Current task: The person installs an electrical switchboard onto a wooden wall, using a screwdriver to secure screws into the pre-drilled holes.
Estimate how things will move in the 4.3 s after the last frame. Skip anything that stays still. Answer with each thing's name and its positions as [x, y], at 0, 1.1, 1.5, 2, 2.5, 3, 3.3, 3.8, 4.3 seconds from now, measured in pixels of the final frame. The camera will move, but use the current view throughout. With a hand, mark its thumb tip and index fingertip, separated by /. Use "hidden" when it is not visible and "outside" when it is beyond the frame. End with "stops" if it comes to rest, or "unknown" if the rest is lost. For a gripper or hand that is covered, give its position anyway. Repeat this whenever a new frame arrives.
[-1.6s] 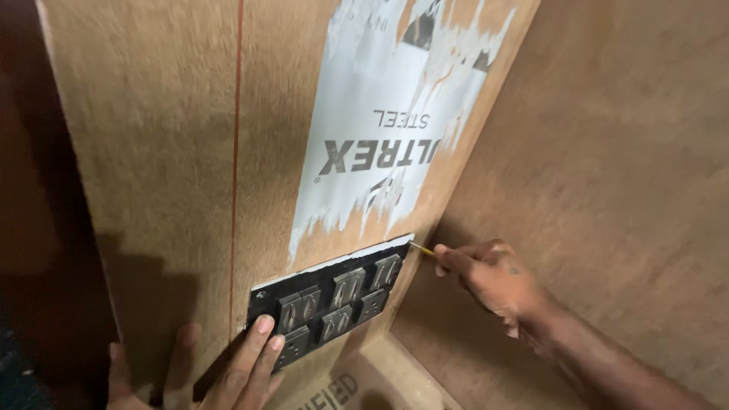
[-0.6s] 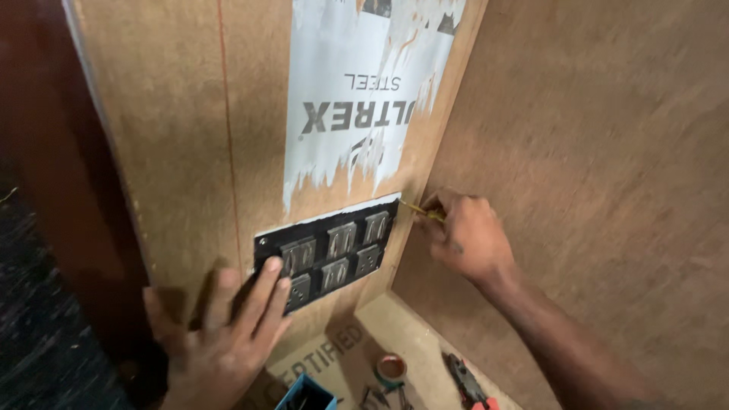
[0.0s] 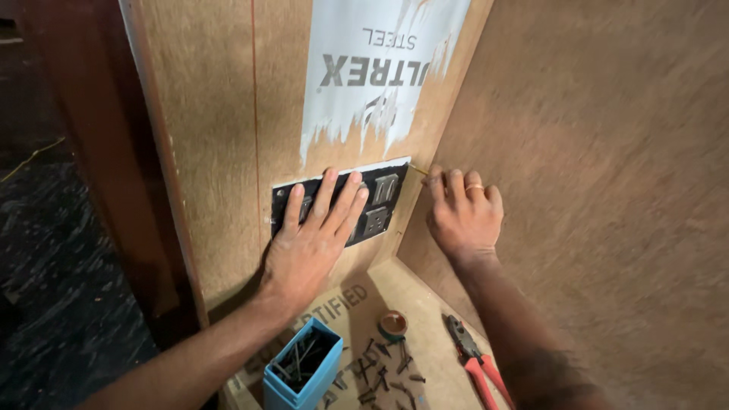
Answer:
yellow screwdriver: [426, 174] [430, 234] [450, 382] outside outside [360, 290] [316, 281] [306, 274] [309, 273]
left hand: [332, 234]/[361, 187] [336, 239]/[365, 200] [340, 254]/[365, 213] [341, 256]/[364, 218] [334, 246]/[352, 215] [289, 270]/[283, 240] [270, 274]/[277, 246] [267, 274]/[266, 249] [265, 275]/[264, 253]
right hand: [441, 189]/[437, 168] [430, 241]/[434, 239] [442, 395]/[447, 393] outside outside [342, 303]/[340, 293] [306, 294]/[298, 290] [286, 286]/[281, 285] [287, 283]/[286, 277]

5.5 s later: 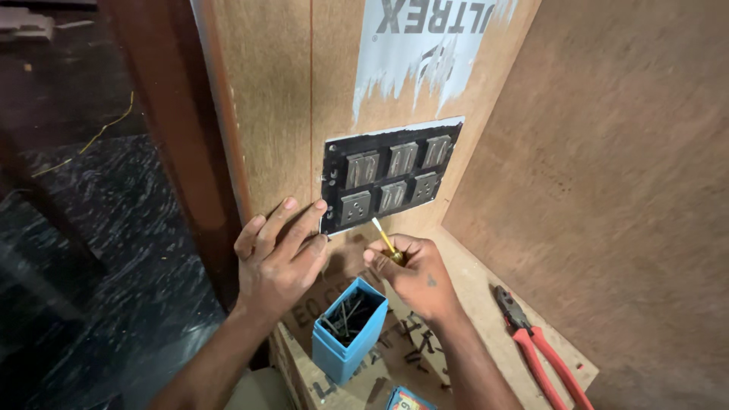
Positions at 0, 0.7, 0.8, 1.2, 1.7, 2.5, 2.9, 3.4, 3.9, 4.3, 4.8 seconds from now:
yellow screwdriver: [393, 251] [418, 319] [459, 302] [469, 226] [360, 243] [349, 238] [351, 241] [357, 241] stops
blue plastic box of nails: [350, 330] [384, 321] [413, 302] [461, 235] [470, 235] stops
left hand: [322, 237]/[316, 243] [324, 234]/[323, 237] [325, 233]/[323, 237] [322, 234]/[322, 234] [322, 234]/[323, 229] [316, 234]/[308, 237] [318, 235]/[312, 237] stops
right hand: [366, 256]/[365, 259] [416, 337]/[408, 315] [443, 309]/[440, 291] [470, 231]/[480, 226] [331, 245]/[329, 241] [325, 232]/[319, 246] [328, 236]/[323, 245] stops

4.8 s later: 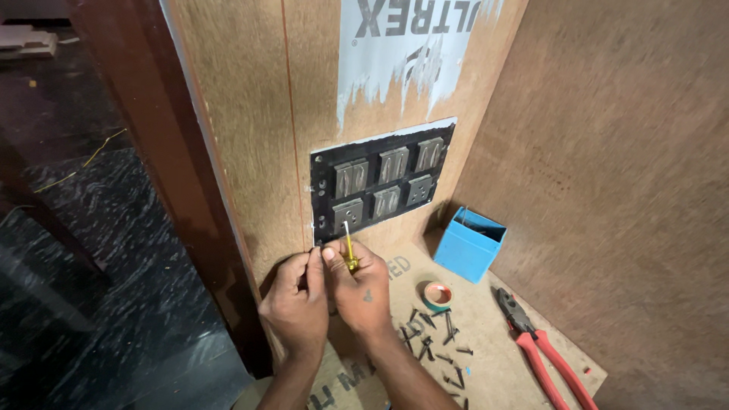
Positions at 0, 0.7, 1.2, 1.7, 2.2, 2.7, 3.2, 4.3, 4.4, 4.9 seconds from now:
yellow screwdriver: [351, 256] [351, 251] [363, 244] [365, 286] [362, 281] [355, 283] [348, 276] [337, 269] [345, 277] [336, 265]
left hand: [316, 251]/[307, 254] [316, 250]/[323, 250] stops
right hand: [326, 250]/[321, 259] [329, 249]/[323, 252] [337, 247]/[345, 250] [353, 287]/[357, 267] [347, 280]/[357, 266] [346, 280]/[347, 264] [344, 282]/[346, 267] [342, 289]/[344, 266] [338, 274]/[343, 266] [337, 270]/[342, 280]

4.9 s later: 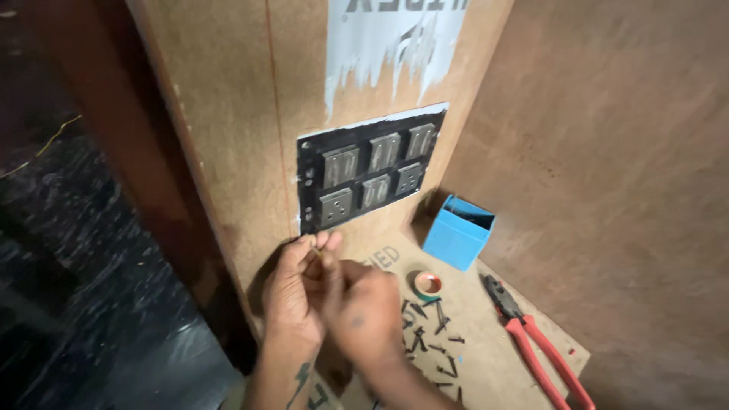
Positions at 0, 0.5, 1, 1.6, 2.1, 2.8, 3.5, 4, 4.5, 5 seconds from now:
left hand: [305, 244]/[312, 243] [308, 242]/[320, 241] [302, 244]/[315, 241] [302, 248]/[315, 243] [304, 250]/[322, 241] [314, 244]/[328, 237] [312, 248]/[324, 242] [313, 251]/[328, 241] [318, 251]/[327, 244] [314, 247]/[325, 240]
right hand: [325, 268]/[330, 278] [334, 285]/[337, 268] [324, 274]/[336, 278] [325, 272]/[335, 279] [327, 274]/[330, 267] [323, 287]/[334, 267] [318, 279]/[326, 271] [324, 271]/[316, 287] [324, 276]/[315, 294] [321, 273]/[316, 293]

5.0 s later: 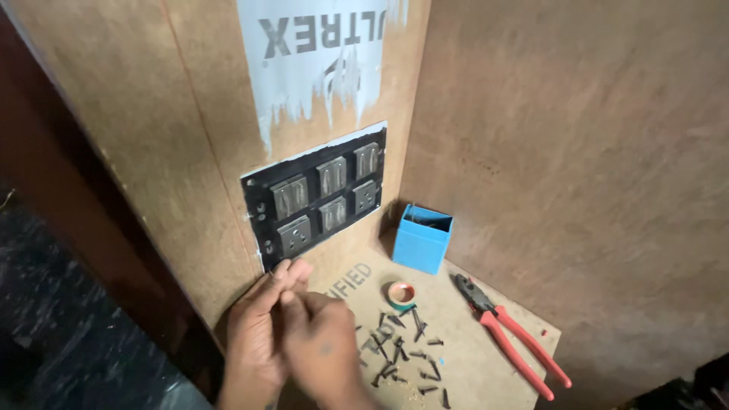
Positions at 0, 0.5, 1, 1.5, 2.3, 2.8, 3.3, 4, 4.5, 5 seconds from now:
yellow screwdriver: [292, 292] [289, 294] [354, 266] [422, 266] [440, 228] [488, 359] [463, 382] [440, 270] [408, 214] [405, 210]
left hand: [282, 272]/[295, 263] [275, 272]/[294, 263] [312, 261]/[340, 243] [370, 209]/[387, 216] [375, 213]/[382, 217] [377, 211]/[386, 221] [379, 211]/[386, 223] [378, 210]/[388, 227] [379, 206]/[383, 214] [376, 204]/[384, 212]
right hand: [293, 296]/[291, 317] [291, 294]/[293, 304] [355, 282]/[350, 280] [414, 267]/[414, 272] [420, 233]/[418, 240] [471, 375]/[479, 382] [439, 398]/[445, 377] [419, 280]/[414, 279] [390, 208]/[389, 204] [387, 204]/[388, 206]

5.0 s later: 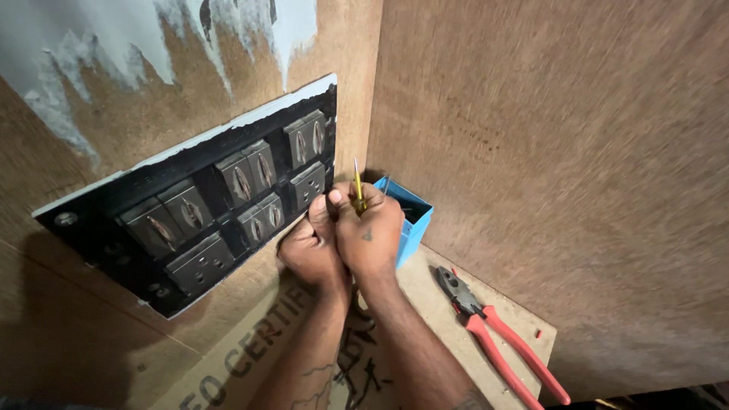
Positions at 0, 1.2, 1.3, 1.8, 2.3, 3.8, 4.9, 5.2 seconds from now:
yellow screwdriver: [360, 198] [358, 195] [356, 198] [357, 196] [353, 195] [418, 238] [386, 232] [375, 232]
blue plastic box of nails: [408, 219] [408, 219] [408, 219] [408, 219] [408, 219] [404, 237] [413, 229] [413, 229]
left hand: [319, 194]/[333, 202] [322, 196]/[333, 199] [323, 197]/[336, 199] [322, 199]/[337, 199] [322, 199]/[338, 197] [339, 199]/[333, 199] [345, 210]/[356, 216] [346, 211]/[358, 215]
right hand: [335, 192]/[337, 193] [335, 191]/[338, 194] [332, 191]/[337, 197] [332, 184]/[339, 200] [337, 186]/[341, 202] [409, 252]/[426, 245] [356, 224]/[354, 222] [357, 225]/[359, 218]

